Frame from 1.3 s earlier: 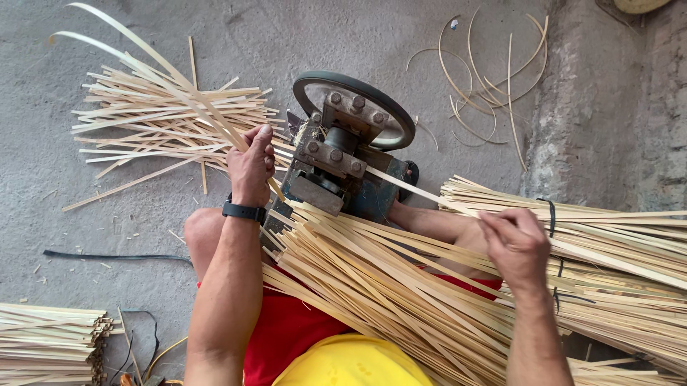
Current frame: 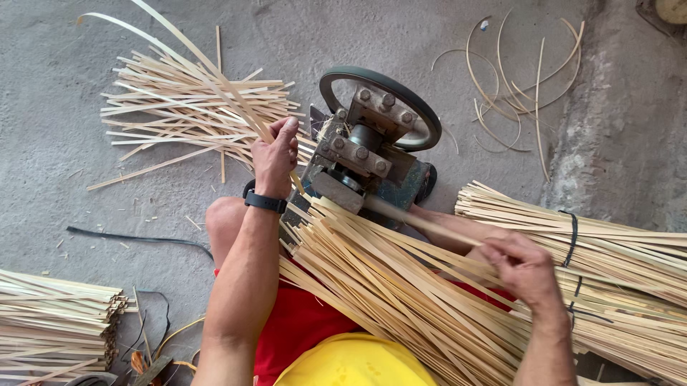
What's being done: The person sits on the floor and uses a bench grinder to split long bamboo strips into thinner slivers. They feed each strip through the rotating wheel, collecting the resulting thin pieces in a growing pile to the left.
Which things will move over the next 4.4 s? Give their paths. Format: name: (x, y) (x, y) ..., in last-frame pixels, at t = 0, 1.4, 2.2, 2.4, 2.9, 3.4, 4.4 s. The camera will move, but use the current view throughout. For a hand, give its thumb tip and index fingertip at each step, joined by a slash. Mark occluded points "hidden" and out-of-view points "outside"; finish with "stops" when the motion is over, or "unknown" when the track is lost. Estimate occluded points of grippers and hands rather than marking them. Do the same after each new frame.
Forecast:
flat bamboo strip: hidden (459, 262) (386, 178) (309, 142) hidden hidden hidden
flat bamboo strip: hidden hidden hidden hidden (513, 237) (387, 177) hidden
right hand: (482, 251)/(483, 245) (450, 265)/(456, 257) (446, 217)/(448, 204) (444, 239)/(446, 219) (510, 241)/(514, 231) (452, 219)/(451, 207) (447, 215)/(450, 202)

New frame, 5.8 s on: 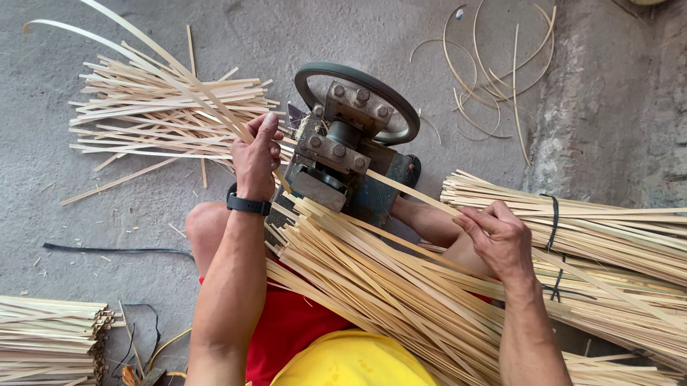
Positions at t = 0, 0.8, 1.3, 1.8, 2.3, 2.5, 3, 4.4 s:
bunch of long curved bamboo slivers: (193, 83) (169, 76) (285, 85) (68, 151) (285, 99) (137, 97) (130, 82) (153, 94)
flat bamboo strip: (478, 225) (192, 69) (425, 92) (337, 192) (391, 250) (473, 205) (359, 164) hidden
left hand: (270, 117)/(274, 116) (254, 101)/(256, 90) (318, 201)/(336, 202) (210, 241)/(243, 242) (320, 263)/(334, 258) (216, 202)/(248, 194) (212, 129)/(240, 136) (242, 125)/(257, 131)
right hand: (458, 221)/(464, 208) (419, 199)/(419, 190) (384, 214)/(390, 186) (467, 156)/(468, 149) (405, 254)/(405, 230) (481, 216)/(486, 198) (454, 209)/(458, 197) (459, 208)/(459, 199)

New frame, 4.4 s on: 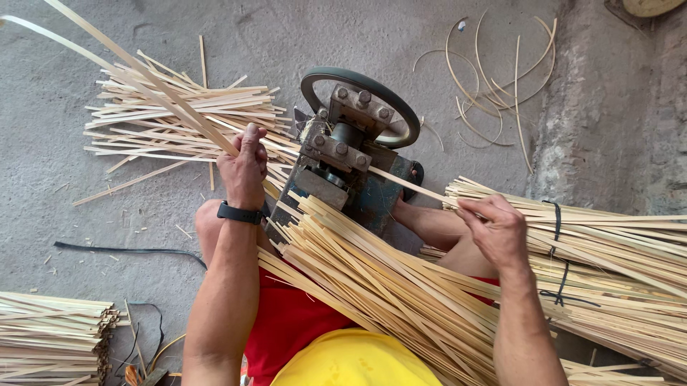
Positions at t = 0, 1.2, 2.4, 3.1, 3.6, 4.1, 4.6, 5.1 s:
bunch of long curved bamboo slivers: (166, 96) (423, 107) (196, 69) (125, 99) (152, 96) (185, 81) (165, 102) (184, 103)
flat bamboo strip: (440, 197) (429, 107) (311, 135) (119, 90) (177, 69) (191, 58) (218, 86) hidden
flat bamboo strip: hidden hidden hidden (434, 255) (459, 255) (507, 229) (296, 138) hidden
left hand: (250, 127)/(264, 133) (376, 174)/(376, 172) (279, 117)/(274, 110) (208, 109)/(219, 104) (222, 115)/(233, 109) (227, 112)/(247, 139) (222, 116)/(241, 113) (222, 114)/(241, 133)
right hand: (459, 211)/(460, 202) (422, 208)/(433, 181) (444, 199)/(449, 198) (424, 253)/(425, 246) (445, 254)/(444, 247) (466, 219)/(475, 213) (430, 232)/(430, 222) (473, 220)/(478, 212)

